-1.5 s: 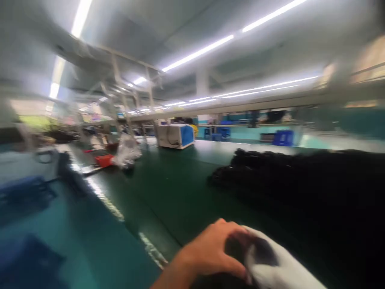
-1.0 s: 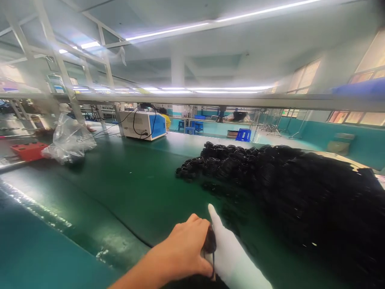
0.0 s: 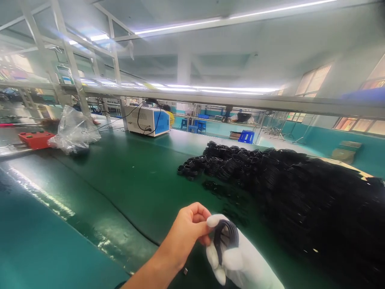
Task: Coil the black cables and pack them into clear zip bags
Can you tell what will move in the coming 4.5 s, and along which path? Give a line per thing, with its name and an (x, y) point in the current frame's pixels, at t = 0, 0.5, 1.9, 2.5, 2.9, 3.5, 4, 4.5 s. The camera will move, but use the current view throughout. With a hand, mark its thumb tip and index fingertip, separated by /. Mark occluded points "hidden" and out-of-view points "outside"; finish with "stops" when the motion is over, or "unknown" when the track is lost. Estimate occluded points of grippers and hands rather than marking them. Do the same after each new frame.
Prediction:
black cable: (226, 239) (213, 240) (204, 238) (201, 232) (206, 235) (202, 228) (190, 246) (189, 243)
left hand: (216, 223)/(210, 223) (216, 230)/(220, 220) (192, 225)/(206, 223) (203, 230)/(204, 223) (192, 215)/(200, 215) (193, 230)/(200, 215) (172, 226)/(176, 223) (177, 256)/(189, 234)
right hand: (228, 262)/(208, 224) (222, 231)/(201, 230) (201, 261)/(195, 229) (200, 264)/(196, 230) (211, 240)/(196, 227) (205, 232)/(194, 225) (204, 239)/(202, 215) (195, 247)/(190, 231)

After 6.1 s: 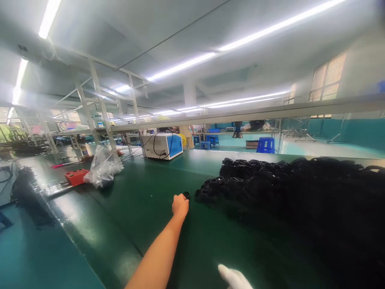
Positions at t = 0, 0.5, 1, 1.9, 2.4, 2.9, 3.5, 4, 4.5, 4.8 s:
black cable: (186, 196) (194, 191) (199, 189) stops
black cable: (129, 238) (135, 250) (144, 269) outside outside outside outside outside outside outside
left hand: (188, 199)/(185, 198) (193, 198)/(194, 196) outside outside outside unknown

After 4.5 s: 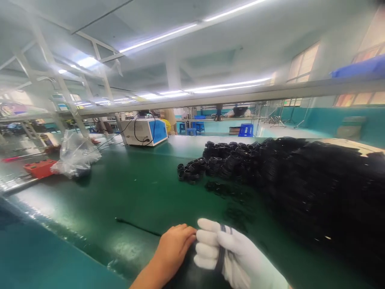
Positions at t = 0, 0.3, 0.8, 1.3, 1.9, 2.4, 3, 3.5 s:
black cable: (221, 250) (219, 242) outside (222, 235) (214, 248) (209, 275) (217, 286) (211, 269)
right hand: (221, 235)/(215, 232) (214, 230)/(205, 222) outside (219, 222)/(209, 215) (209, 240)/(200, 231) unknown

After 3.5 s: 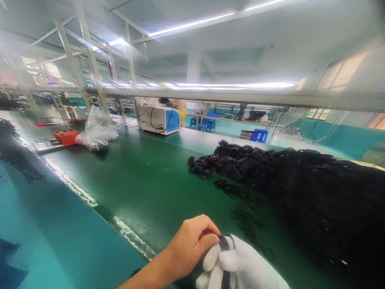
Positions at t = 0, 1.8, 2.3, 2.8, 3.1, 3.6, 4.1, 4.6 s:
black cable: (225, 258) (242, 274) (227, 284) (226, 271) (225, 258) (227, 245) (220, 246) (225, 237)
left hand: (215, 237)/(219, 240) (233, 264)/(244, 267) (222, 276)/(236, 282) (215, 249)/(230, 258) (214, 239)/(228, 250) (219, 231)/(220, 226) (216, 234)/(215, 232) (214, 242)/(215, 236)

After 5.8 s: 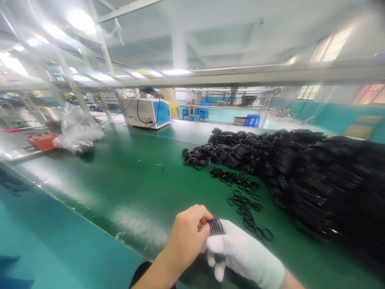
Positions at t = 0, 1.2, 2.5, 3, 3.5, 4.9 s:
black cable: (217, 238) (261, 195) (229, 214) (222, 215) (249, 228) (226, 225)
black elastic band: hidden (235, 195) (226, 219) (215, 222) (235, 221) hidden
left hand: (204, 226)/(212, 226) (231, 197)/(230, 200) (226, 242)/(230, 202) (210, 220)/(216, 228) (222, 215)/(214, 210) (217, 209)/(229, 207)
right hand: (206, 245)/(204, 243) (248, 187)/(247, 184) (219, 236)/(210, 206) (219, 228)/(216, 216) (257, 247)/(233, 217) (229, 215)/(212, 229)

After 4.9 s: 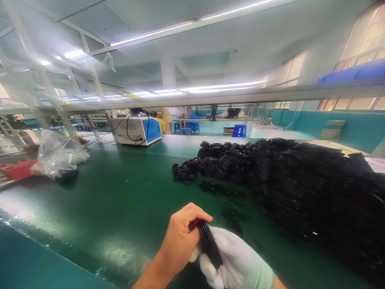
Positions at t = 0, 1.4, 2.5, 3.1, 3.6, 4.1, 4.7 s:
black cable: (209, 243) (201, 240) (201, 246) (198, 244) (199, 234) (200, 237) (187, 261)
left hand: (201, 227)/(211, 223) (201, 236)/(200, 243) (186, 219)/(192, 228) (188, 228)/(199, 225) (188, 221)/(196, 220) (194, 231)/(198, 219) (170, 227)/(174, 226)
right hand: (211, 232)/(196, 250) (200, 248)/(192, 236) (204, 253)/(189, 237) (199, 253)/(189, 235) (208, 220)/(190, 228) (205, 223)/(188, 239) (202, 254)/(195, 224)

